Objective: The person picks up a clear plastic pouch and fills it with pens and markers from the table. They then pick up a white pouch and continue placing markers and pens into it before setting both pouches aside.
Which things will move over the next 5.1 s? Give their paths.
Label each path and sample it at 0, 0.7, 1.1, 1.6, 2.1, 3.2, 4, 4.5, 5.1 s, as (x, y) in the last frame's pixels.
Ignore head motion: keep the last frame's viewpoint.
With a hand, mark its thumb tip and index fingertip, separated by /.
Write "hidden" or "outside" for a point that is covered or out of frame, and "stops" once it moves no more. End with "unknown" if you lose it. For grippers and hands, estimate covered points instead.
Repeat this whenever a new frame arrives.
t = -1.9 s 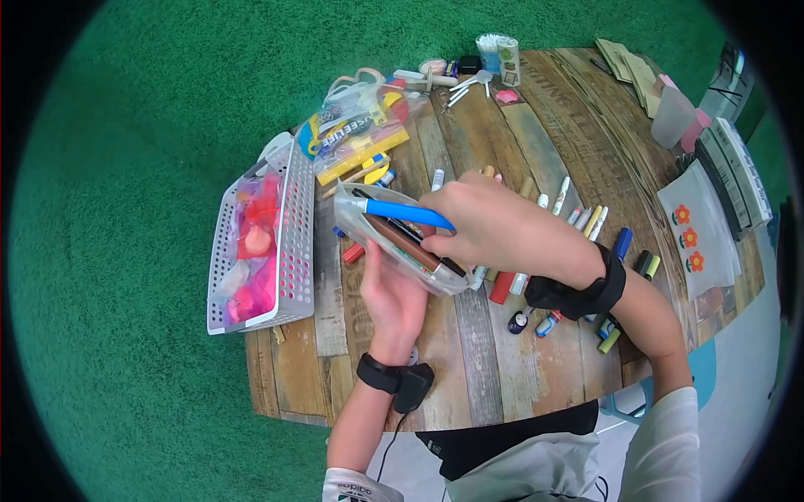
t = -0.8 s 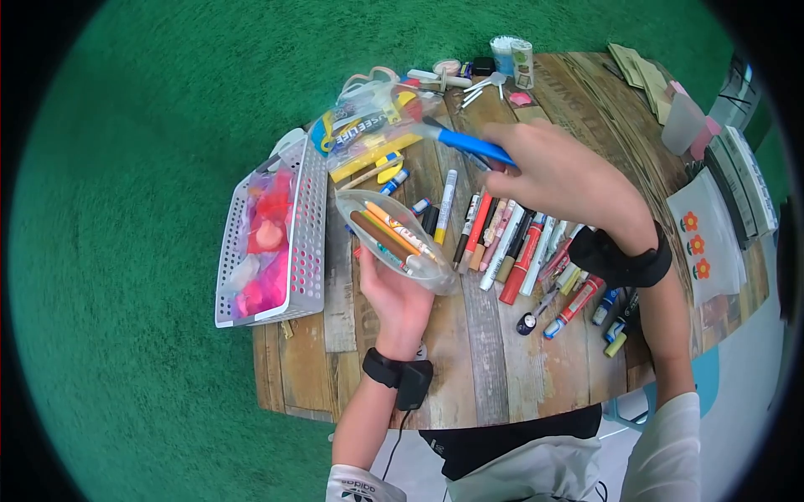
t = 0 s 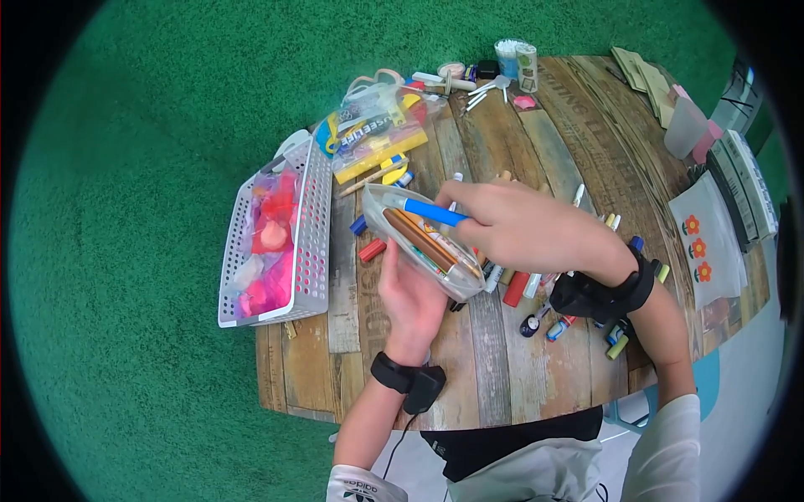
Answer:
clear plastic pouch: (422, 243) (419, 244) (416, 244) (416, 246) (412, 245) (423, 246) (408, 255) (392, 243) (417, 242)
blue marker with clear cap: (433, 212) (425, 208) (413, 223) (417, 228) (408, 230) (421, 234) (410, 250) (394, 235) (424, 236)
thin black marker: hidden hidden hidden hidden hidden hidden (486, 272) (486, 272) (449, 210)
left hand: (386, 240)/(413, 212) (386, 237)/(416, 210) (384, 237)/(415, 208) (381, 238)/(413, 207) (380, 238)/(411, 209) (387, 243)/(419, 217) (370, 245)/(413, 215) (349, 239)/(388, 207) (374, 240)/(407, 214)
right hand: (457, 225)/(449, 209) (437, 242)/(414, 189) (447, 284)/(418, 211) (449, 279)/(417, 211) (466, 286)/(437, 256) (467, 269)/(460, 253) (464, 205)/(465, 184) (501, 265)/(483, 258) (454, 267)/(443, 248)

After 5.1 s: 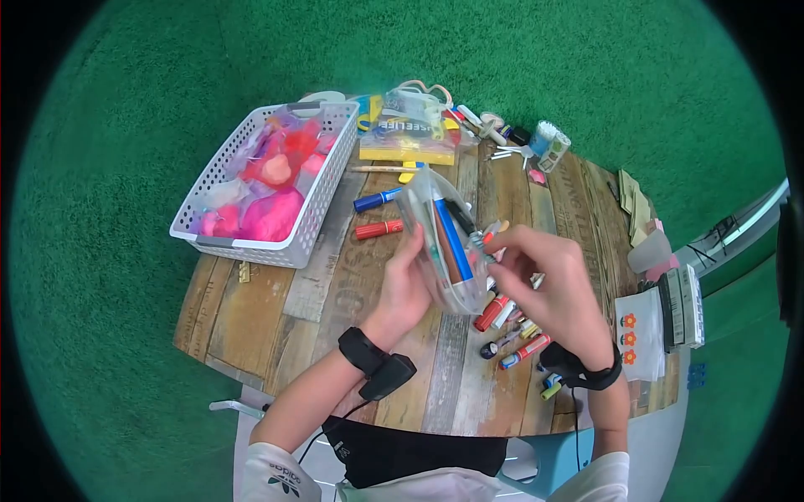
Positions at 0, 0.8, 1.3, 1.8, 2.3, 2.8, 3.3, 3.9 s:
clear plastic pouch: (443, 241) (451, 253) (447, 251) (448, 253) (453, 258) (458, 264) (463, 271) (472, 270)
blue marker with clear cap: (452, 238) (464, 248) (456, 243) (465, 256) (469, 261) (472, 265) (480, 272) (482, 271)
thin black marker: (470, 228) (475, 233) (469, 242) (469, 249) (473, 255) (474, 260) (482, 268) (482, 267)
left hand: (412, 222)/(441, 214) (431, 235)/(452, 230) (423, 232)/(451, 228) (429, 237)/(447, 227) (427, 236)/(450, 231) (437, 243)/(458, 236) (450, 249)/(464, 238) (449, 249)/(474, 235)
right hand: (498, 270)/(498, 252) (484, 257)/(492, 251) (482, 254)/(478, 235) (476, 267)/(476, 236) (482, 273)/(491, 276) (486, 279)/(488, 286) (493, 287)/(507, 296) (502, 290)/(515, 293)

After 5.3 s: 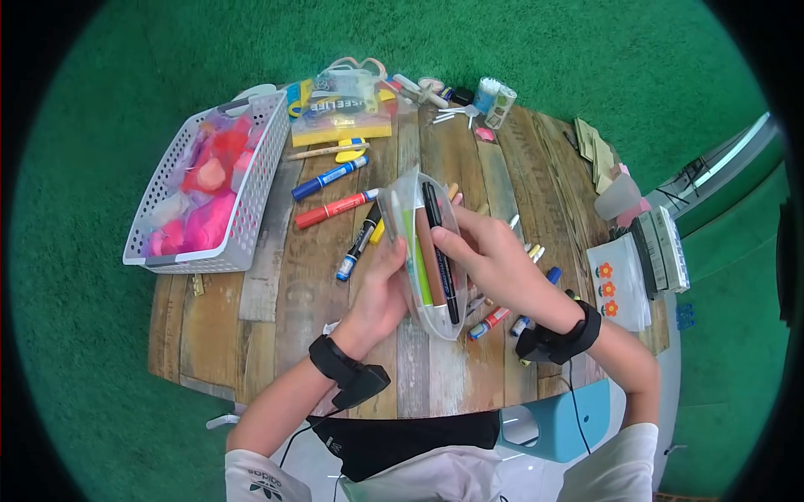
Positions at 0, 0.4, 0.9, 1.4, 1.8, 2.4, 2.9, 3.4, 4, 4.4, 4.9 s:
clear plastic pouch: (425, 255) (428, 256) (424, 251) (429, 244) (371, 217) (373, 217) (393, 225) (402, 230) (404, 232) (406, 229) (397, 226)
thin black marker: (441, 252) (441, 256) (438, 249) (448, 241) (378, 205) (383, 207) (406, 221) (405, 200) (418, 220) (414, 206) (409, 221)
red and white pen: hidden hidden hidden hidden (501, 272) (501, 272) (485, 195) (408, 211) (411, 233) (412, 230) (392, 236)
left hand: (401, 236)/(427, 212) (396, 233)/(433, 222) (390, 229)/(425, 219) (401, 224)/(426, 211) (329, 204)/(370, 190) (333, 203)/(372, 194) (356, 207)/(386, 193) (372, 216)/(396, 196) (377, 218)/(397, 201) (385, 219)/(397, 199) (361, 211)/(394, 196)
right hand: (438, 236)/(449, 247) (434, 234)/(451, 252) (439, 227)/(455, 242) (454, 217)/(472, 229) (498, 182)/(500, 183) (512, 264)/(509, 256) (510, 239)/(502, 216) (420, 244)/(419, 205) (419, 228)/(420, 216) (424, 223)/(426, 219) (485, 209)/(491, 208)

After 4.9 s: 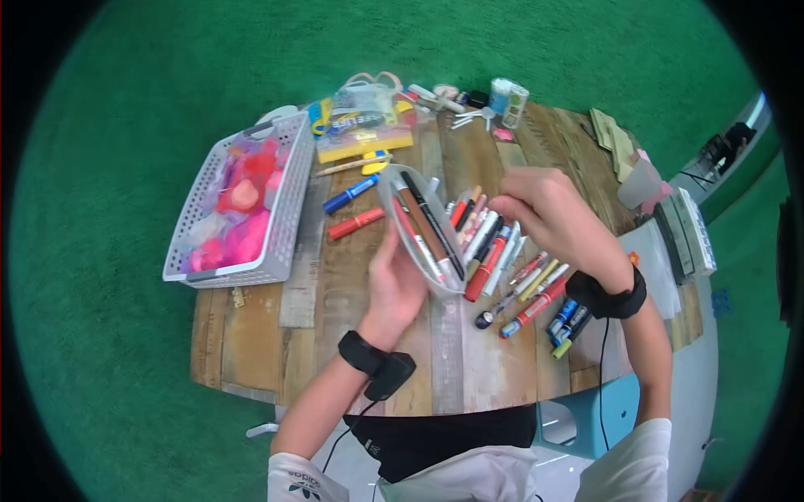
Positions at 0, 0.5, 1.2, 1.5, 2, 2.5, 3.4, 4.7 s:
red and white pen: (418, 240) (417, 239) (414, 239) (413, 239) (426, 242) (435, 244) stops
pale yellow pen: (538, 280) (538, 280) (538, 280) (541, 280) (538, 226) (414, 238) (407, 245) (406, 243)
left hand: (387, 219)/(418, 202) (385, 220)/(416, 207) (380, 220)/(417, 210) (382, 221)/(413, 210) (391, 220)/(416, 203) (404, 224)/(422, 204) (400, 222)/(433, 209) (406, 222)/(430, 205)
right hand: (500, 206)/(507, 205) (545, 281)/(537, 274) (567, 244)/(565, 235) (563, 269)/(564, 258) (591, 243)/(594, 236) (480, 255)/(487, 252) (446, 242)/(463, 255) (458, 232)/(465, 234)

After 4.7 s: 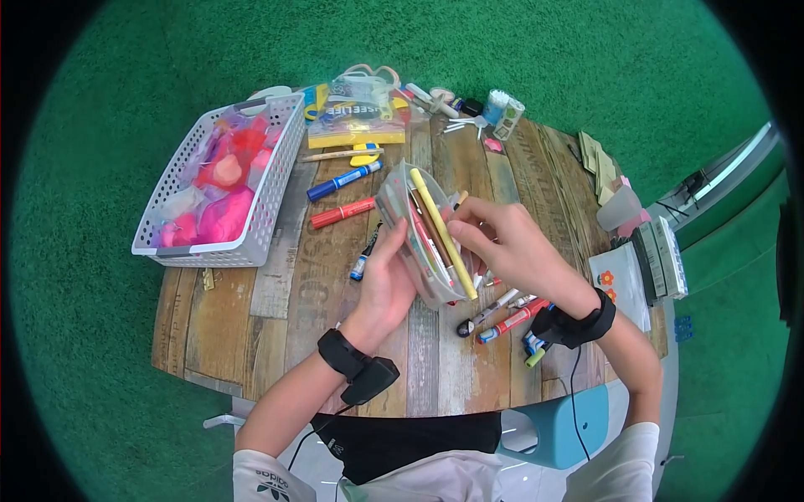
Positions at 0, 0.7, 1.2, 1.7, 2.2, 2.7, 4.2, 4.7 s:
clear plastic pouch: (422, 236) (428, 240) (433, 244) (433, 245) (439, 249) (445, 251) (436, 251) (427, 247)
thin black marker: hidden hidden hidden hidden hidden hidden (452, 239) (436, 225)
red and white pen: (430, 245) (435, 254) (435, 257) (439, 259) (445, 263) (453, 264) hidden (432, 239)
pale yellow pen: (443, 233) (449, 236) (453, 242) (455, 242) (461, 248) (468, 250) (439, 271) (320, 269)
left hand: (401, 218)/(424, 203) (407, 224)/(423, 212) (408, 221)/(441, 211) (413, 227)/(430, 213) (427, 229)/(441, 204) (434, 237)/(434, 211) (414, 236)/(428, 221) (416, 224)/(442, 210)
right hand: (454, 233)/(460, 236) (452, 240)/(464, 252) (454, 248)/(473, 261) (454, 244)/(476, 255) (460, 246)/(472, 266) (474, 257)/(486, 266) (476, 294)/(486, 304) (466, 263)/(472, 276)

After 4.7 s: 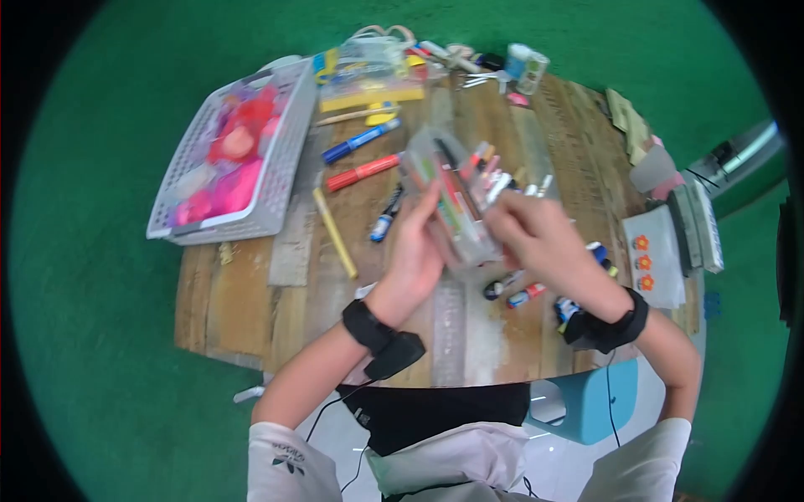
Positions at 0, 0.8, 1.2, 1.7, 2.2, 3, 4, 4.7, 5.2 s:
clear plastic pouch: (450, 203) (303, 160) (243, 199) (294, 168) (425, 157) (503, 230) (508, 243) (514, 249) (524, 266)
blue marker with clear cap: hidden (309, 149) (243, 188) (296, 154) hidden hidden hidden hidden hidden
thin black marker: (459, 179) (302, 131) (234, 167) (291, 141) (432, 144) (516, 224) (520, 237) (528, 245) (539, 259)
red and white pen: (455, 195) (284, 169) (214, 205) (266, 170) (412, 156) (498, 244) (505, 254) (511, 261) (527, 281)
pale yellow pen: (334, 232) (334, 232) (335, 218) (417, 277) (630, 208) (610, 213) (636, 218) (627, 208) (646, 247)
left hand: (435, 178)/(464, 163) (251, 160)/(313, 132) (201, 189)/(253, 150) (251, 161)/(302, 132) (381, 142)/(425, 137) (479, 219)/(496, 197) (487, 233)/(496, 201) (493, 242)/(499, 207) (513, 260)/(505, 218)
right hand: (492, 219)/(499, 234) (476, 156)/(470, 155) (351, 271)/(350, 262) (444, 329)/(443, 324) (624, 262)/(605, 257) (575, 268)/(568, 234) (571, 289)/(582, 246) (583, 286)/(585, 258) (591, 294)/(627, 189)

